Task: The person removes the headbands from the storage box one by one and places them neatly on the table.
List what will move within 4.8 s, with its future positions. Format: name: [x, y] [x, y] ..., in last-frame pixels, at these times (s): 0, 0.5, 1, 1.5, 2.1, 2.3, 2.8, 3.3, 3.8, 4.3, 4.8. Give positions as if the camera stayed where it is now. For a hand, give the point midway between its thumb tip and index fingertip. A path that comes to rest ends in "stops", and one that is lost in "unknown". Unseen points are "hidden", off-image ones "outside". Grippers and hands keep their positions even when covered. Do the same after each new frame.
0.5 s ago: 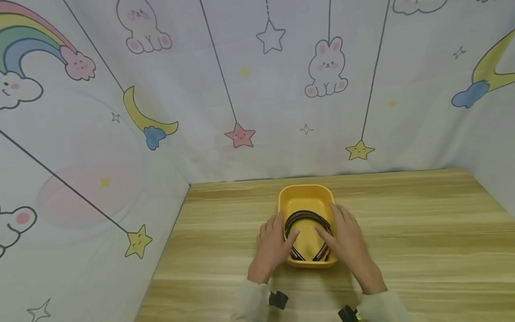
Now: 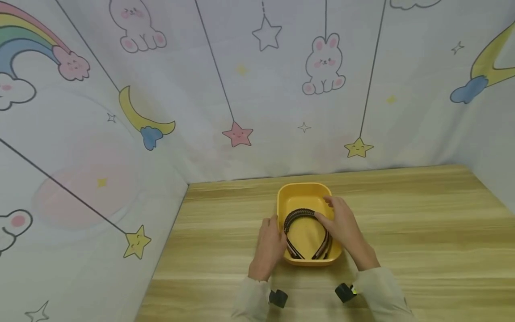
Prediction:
thin black toothed headband: [304, 210] [304, 210] [304, 210] [302, 210] [303, 210] [303, 209] [303, 205] [305, 200] [309, 193] [316, 190] [325, 189]
right hand: [313, 205] [305, 202] [300, 204] [300, 207] [301, 207] [301, 207] [301, 203] [305, 198] [309, 191] [315, 189] [324, 187]

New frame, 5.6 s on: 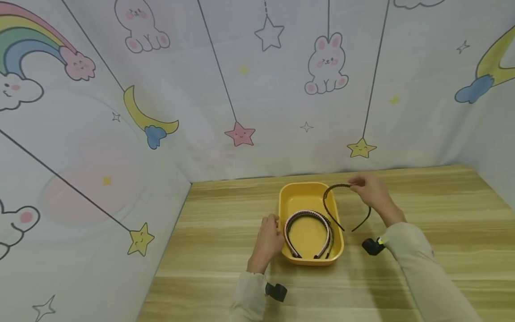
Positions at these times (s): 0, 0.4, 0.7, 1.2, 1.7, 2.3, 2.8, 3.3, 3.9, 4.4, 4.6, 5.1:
thin black toothed headband: [344, 185] [348, 185] [351, 186] [354, 187] [357, 192] [354, 198] stops
right hand: [344, 184] [347, 184] [351, 185] [357, 187] [359, 191] [356, 197] [354, 198] [354, 198] [355, 196] [346, 187] [340, 184] [326, 184]

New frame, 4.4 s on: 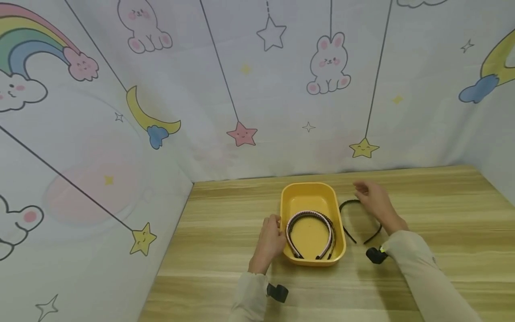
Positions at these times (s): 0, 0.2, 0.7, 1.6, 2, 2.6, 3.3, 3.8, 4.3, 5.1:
pink headband with black tips: [308, 212] [308, 212] [308, 212] [308, 212] [308, 212] [306, 211] [307, 210] [307, 201] [311, 195] [325, 188]
right hand: [348, 187] [342, 185] [328, 184] [305, 197] [302, 203] [302, 207] [302, 205] [304, 197] [308, 192] [323, 185]

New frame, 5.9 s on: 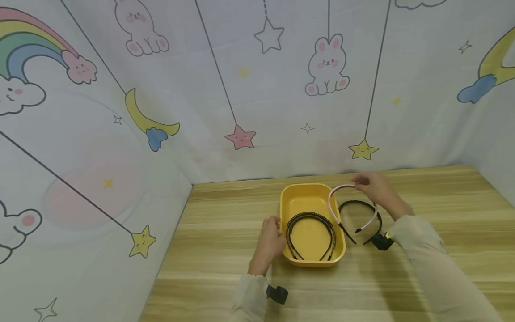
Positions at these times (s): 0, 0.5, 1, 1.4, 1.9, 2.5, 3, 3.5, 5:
pink headband with black tips: [350, 185] [365, 187] [378, 192] [389, 194] [397, 200] [401, 202] [403, 204] stops
right hand: [347, 183] [362, 184] [375, 189] [383, 192] [393, 196] [397, 199] [399, 201] [398, 201] [352, 183]

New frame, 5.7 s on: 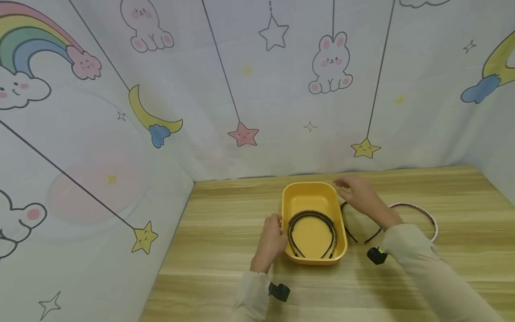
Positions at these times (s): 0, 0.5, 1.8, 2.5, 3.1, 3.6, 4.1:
brown toothed headband: [310, 211] [310, 211] [310, 211] [307, 212] [306, 202] [308, 194] [312, 190]
right hand: [330, 186] [314, 189] [303, 205] [304, 208] [302, 199] [304, 191] [308, 187]

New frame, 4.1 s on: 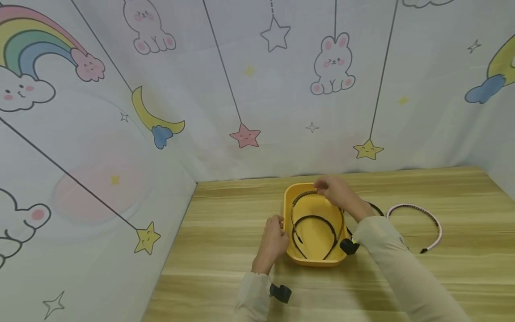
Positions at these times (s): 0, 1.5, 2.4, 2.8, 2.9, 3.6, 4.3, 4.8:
brown toothed headband: [314, 191] [337, 196] [358, 211] [366, 220] [369, 221] [375, 234] [366, 248] [365, 250]
right hand: [310, 188] [335, 193] [356, 208] [364, 216] [367, 217] [372, 230] [363, 243] [362, 245]

